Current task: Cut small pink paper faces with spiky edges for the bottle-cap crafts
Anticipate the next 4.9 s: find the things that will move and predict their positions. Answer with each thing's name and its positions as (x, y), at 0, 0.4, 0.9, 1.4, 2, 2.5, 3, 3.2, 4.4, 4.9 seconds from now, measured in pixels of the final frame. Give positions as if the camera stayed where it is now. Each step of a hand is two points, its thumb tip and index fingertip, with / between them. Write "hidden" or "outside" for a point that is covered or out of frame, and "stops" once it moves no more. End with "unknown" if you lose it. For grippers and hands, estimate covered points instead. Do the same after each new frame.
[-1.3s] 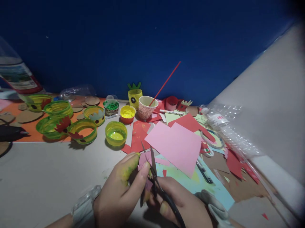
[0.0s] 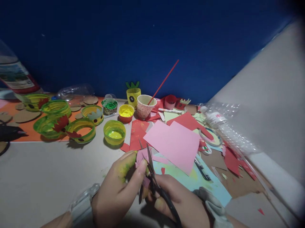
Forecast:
left hand: (145, 160)/(142, 176) (144, 161)/(142, 176) (145, 160)/(142, 177) (145, 160)/(142, 177) (144, 160)/(142, 177) (144, 161)/(145, 175) (145, 163)/(143, 176) (141, 157)/(141, 171) (140, 158)/(148, 160) (142, 158)/(148, 162)

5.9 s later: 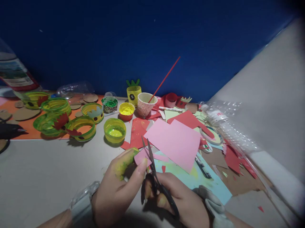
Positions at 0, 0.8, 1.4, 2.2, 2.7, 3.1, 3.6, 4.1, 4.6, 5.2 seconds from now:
black-handled scissors: (154, 174) (154, 173) (155, 173) (154, 172) (154, 172) (154, 171) (154, 172) (154, 171) (169, 155) (175, 158)
small pink paper piece: (142, 158) (142, 159) (142, 158) (142, 159) (143, 158) (143, 158) (144, 158) (143, 158) (146, 160) (150, 165)
left hand: (144, 159)/(144, 174) (145, 160)/(145, 175) (145, 159)/(146, 174) (145, 159)/(145, 174) (148, 159)/(146, 175) (148, 160)/(146, 176) (147, 158)/(146, 173) (146, 155)/(146, 174) (149, 158)/(156, 160) (157, 165)/(161, 168)
right hand: (154, 200)/(151, 201) (155, 202)/(154, 201) (155, 200)/(155, 202) (153, 199)/(155, 199) (154, 197)/(154, 199) (154, 200)/(156, 203) (154, 198)/(154, 200) (156, 191)/(152, 197) (150, 168)/(149, 169) (152, 167)/(158, 175)

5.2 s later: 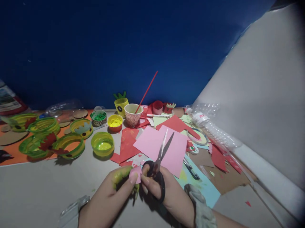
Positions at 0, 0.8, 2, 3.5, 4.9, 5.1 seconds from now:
black-handled scissors: (158, 164) (159, 159) (142, 176) (138, 184) stops
small pink paper piece: (136, 175) (136, 177) (128, 162) (128, 168) stops
left hand: (141, 173)/(147, 176) (141, 177)/(148, 169) (130, 163)/(134, 179) (130, 168)/(136, 181) (129, 170)/(137, 177) (129, 170)/(134, 185)
right hand: (136, 176)/(144, 184) (141, 169)/(142, 177) (142, 190)/(128, 202) (137, 210)/(126, 220) (138, 217)/(128, 221) (140, 219)/(127, 223)

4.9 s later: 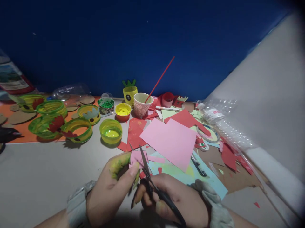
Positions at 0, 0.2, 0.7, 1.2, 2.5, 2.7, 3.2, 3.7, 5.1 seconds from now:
left hand: (139, 159)/(147, 167) (139, 159)/(144, 174) (139, 159)/(150, 168) (139, 158)/(147, 167) (140, 157)/(144, 172) (140, 157)/(142, 173) (140, 158)/(141, 175) (141, 159)/(143, 177) (141, 160)/(144, 179)
right hand: (151, 207)/(135, 208) (154, 210)/(135, 209) (154, 208)/(134, 209) (149, 207)/(135, 207) (151, 200)/(135, 207) (154, 202)/(135, 206) (151, 199)/(141, 207) (142, 211)/(144, 213) (153, 201)/(142, 206)

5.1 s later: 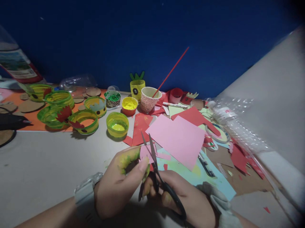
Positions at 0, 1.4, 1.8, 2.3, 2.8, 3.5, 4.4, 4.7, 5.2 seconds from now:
left hand: (149, 155)/(152, 174) (150, 154)/(153, 178) (149, 154)/(154, 177) (150, 155)/(157, 178) (151, 156)/(159, 170) (142, 149)/(142, 165) (147, 151)/(144, 169) stops
right hand: (163, 198)/(148, 201) (160, 195)/(146, 202) (159, 194)/(145, 200) (158, 194)/(151, 201) (158, 194)/(154, 199) (158, 204)/(141, 203) (164, 205)/(148, 204) (162, 203)/(148, 203) (161, 202)/(148, 203)

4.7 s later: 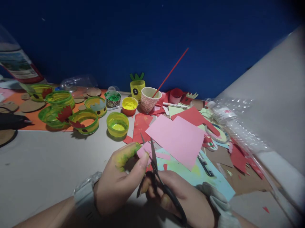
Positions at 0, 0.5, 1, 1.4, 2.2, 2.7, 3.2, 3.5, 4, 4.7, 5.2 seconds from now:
right hand: (161, 201)/(148, 203) (160, 201)/(147, 202) (159, 199)/(147, 203) (157, 198)/(151, 201) (156, 197)/(151, 201) (156, 198)/(152, 204) (157, 196)/(150, 202) (156, 197)/(151, 204) (154, 197)/(152, 203) stops

